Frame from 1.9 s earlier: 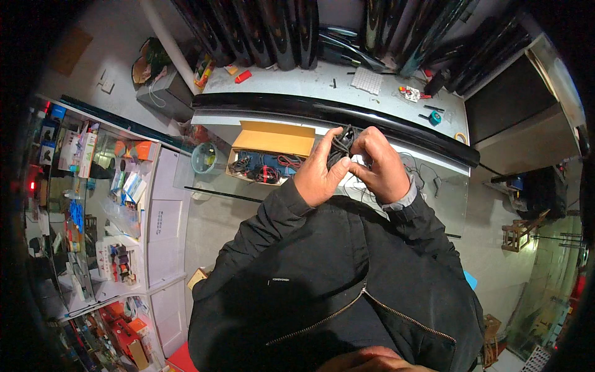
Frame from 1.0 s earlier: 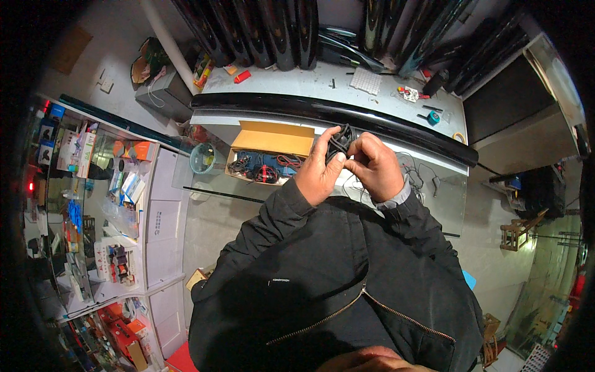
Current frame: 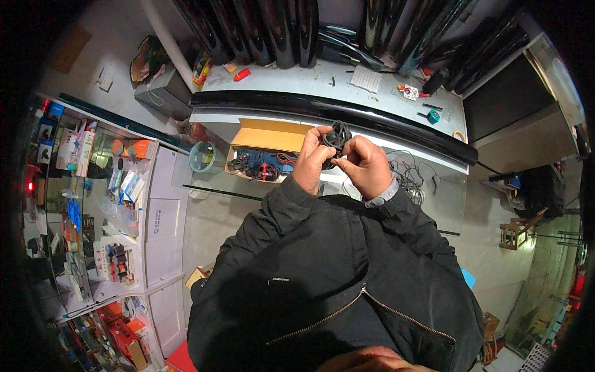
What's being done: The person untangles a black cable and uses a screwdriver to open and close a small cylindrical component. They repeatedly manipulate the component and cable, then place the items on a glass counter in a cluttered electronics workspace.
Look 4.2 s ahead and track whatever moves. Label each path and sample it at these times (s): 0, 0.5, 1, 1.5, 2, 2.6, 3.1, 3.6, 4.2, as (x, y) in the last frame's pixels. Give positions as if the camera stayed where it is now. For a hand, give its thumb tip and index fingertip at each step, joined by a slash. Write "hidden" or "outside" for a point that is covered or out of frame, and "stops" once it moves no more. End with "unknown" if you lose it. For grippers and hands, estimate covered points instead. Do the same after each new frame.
small bundled black cable: (336, 142) (335, 144) (336, 148) (287, 135) (276, 165) (290, 175) (295, 171) (299, 167) hidden
left hand: (328, 148)/(330, 129) (326, 154)/(332, 131) (328, 155)/(335, 135) (281, 137)/(284, 123) (276, 172)/(274, 157) (289, 184)/(294, 175) (298, 173)/(296, 169) (298, 169)/(295, 166) (286, 179)/(287, 172)
right hand: (336, 163)/(348, 156) (336, 165)/(346, 158) (336, 167)/(345, 161) (344, 160)/(350, 154) (343, 166)/(347, 162) (337, 171)/(341, 167) (338, 170)/(339, 165) (322, 172)/(325, 170) (331, 185)/(333, 179)

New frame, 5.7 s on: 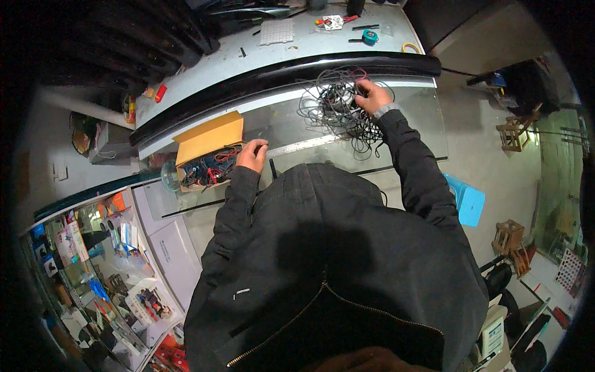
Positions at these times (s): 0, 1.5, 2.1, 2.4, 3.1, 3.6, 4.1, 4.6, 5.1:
loose tangle of thin black cable: (342, 110) (483, 105) (424, 114) (396, 117) (388, 112) stops
black car charger with orange ring and coiled cord: hidden (359, 110) (359, 110) (359, 110) (298, 123) (297, 126) (266, 136) (243, 154) (248, 165)
left hand: (264, 147)/(264, 143) (342, 123)/(342, 115) (336, 136)/(335, 129) (291, 146)/(289, 141) (283, 132)/(281, 129) (269, 143)/(267, 137) (261, 128)/(253, 108) (251, 135)/(245, 119) (252, 142)/(248, 129)
right hand: (355, 96)/(355, 83) (534, 118)/(531, 97) (448, 101)/(446, 100) (407, 102)/(414, 99) (305, 130)/(314, 102) (303, 137)/(310, 122) (283, 146)/(285, 120) (277, 151)/(276, 128) (277, 160)/(275, 136)

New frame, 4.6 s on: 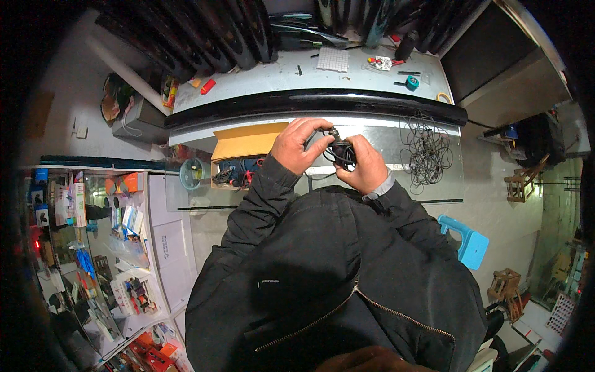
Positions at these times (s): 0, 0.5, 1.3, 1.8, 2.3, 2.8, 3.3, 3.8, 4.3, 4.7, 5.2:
black car charger with orange ring and coiled cord: (340, 151) (337, 162) (336, 153) (335, 165) (333, 162) (332, 152) (336, 142) (338, 141) (316, 148) (320, 141) (339, 153)
left hand: (330, 141)/(328, 126) (327, 147)/(325, 135) (327, 158)/(327, 134) (325, 171)/(322, 142) (321, 170)/(319, 139) (322, 164)/(319, 138) (328, 156)/(332, 137) (326, 153)/(308, 117) (349, 160)/(322, 116) (332, 158)/(314, 112) (295, 134)/(301, 109)
right hand: (339, 164)/(346, 142) (336, 172)/(342, 149) (338, 158)/(338, 137) (341, 183)/(339, 142) (336, 179)/(337, 144) (342, 172)/(338, 136) (344, 160)/(349, 126) (353, 151)/(361, 124) (340, 154)/(336, 124) (349, 150)/(334, 122) (357, 134)/(332, 131)

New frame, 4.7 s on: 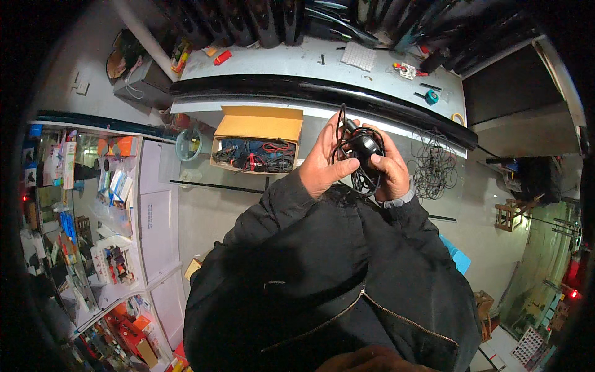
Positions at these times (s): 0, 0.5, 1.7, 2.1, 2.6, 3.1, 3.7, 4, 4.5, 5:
black car charger with orange ring and coiled cord: (362, 151) (368, 162) (374, 163) (370, 163) (367, 159) (362, 161) (371, 164) (375, 169) (364, 178) (361, 175)
left hand: (357, 164)/(345, 111) (327, 132)/(331, 104) (345, 152)/(345, 141) (335, 145)/(341, 138) (327, 145)/(341, 133) (343, 162)/(353, 143) (358, 174)/(363, 162) (362, 162)/(361, 138) (366, 162)/(375, 157) (345, 159)/(356, 149)
right hand: (375, 159)/(363, 126) (385, 144)/(358, 134) (391, 136)/(358, 142) (388, 134)/(350, 145) (392, 137)/(357, 144) (429, 140)/(409, 123) (367, 178)/(373, 154) (367, 182)/(368, 160) (361, 193)/(349, 175) (357, 187)/(348, 164)

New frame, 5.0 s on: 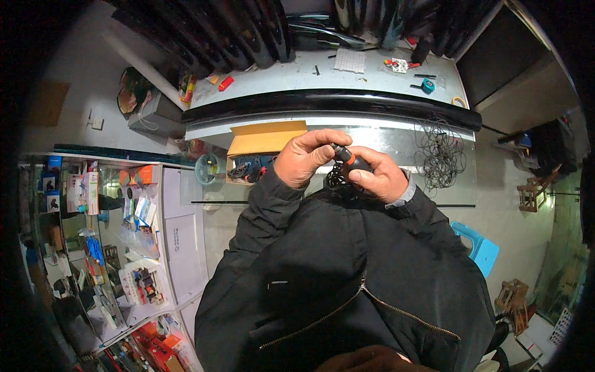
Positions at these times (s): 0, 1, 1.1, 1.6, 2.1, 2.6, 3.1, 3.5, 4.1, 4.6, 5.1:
black car charger with orange ring and coiled cord: (351, 164) (349, 164) (349, 160) (332, 139) (350, 150) (356, 160) (352, 150) (353, 155) (363, 162) (364, 159) (354, 152)
left hand: (330, 150)/(342, 141) (329, 150)/(337, 140) (328, 146)/(333, 131) (339, 146)/(336, 134) (353, 165)/(353, 140) (359, 172)/(359, 148) (368, 163)/(352, 137) (369, 164)/(353, 148) (368, 166)/(366, 174) (367, 167)/(358, 157) (365, 160)/(356, 149)
right hand: (349, 176)/(339, 157) (342, 173)/(344, 149) (342, 168)/(345, 144) (332, 162)/(341, 130) (363, 151)/(367, 161) (367, 164)/(374, 170) (374, 144)/(373, 144) (371, 150)/(368, 144) (376, 159)/(372, 154) (379, 160)/(374, 152) (378, 150)/(374, 144)

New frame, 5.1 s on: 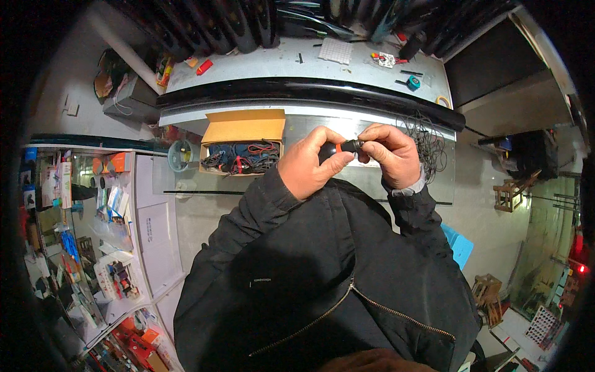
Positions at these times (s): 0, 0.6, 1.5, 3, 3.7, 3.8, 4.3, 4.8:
right hand: (365, 149)/(360, 141) (362, 147)/(360, 145) (362, 166)/(364, 160) (361, 151)/(356, 146) (357, 152)/(358, 141) (357, 151)/(358, 141) stops

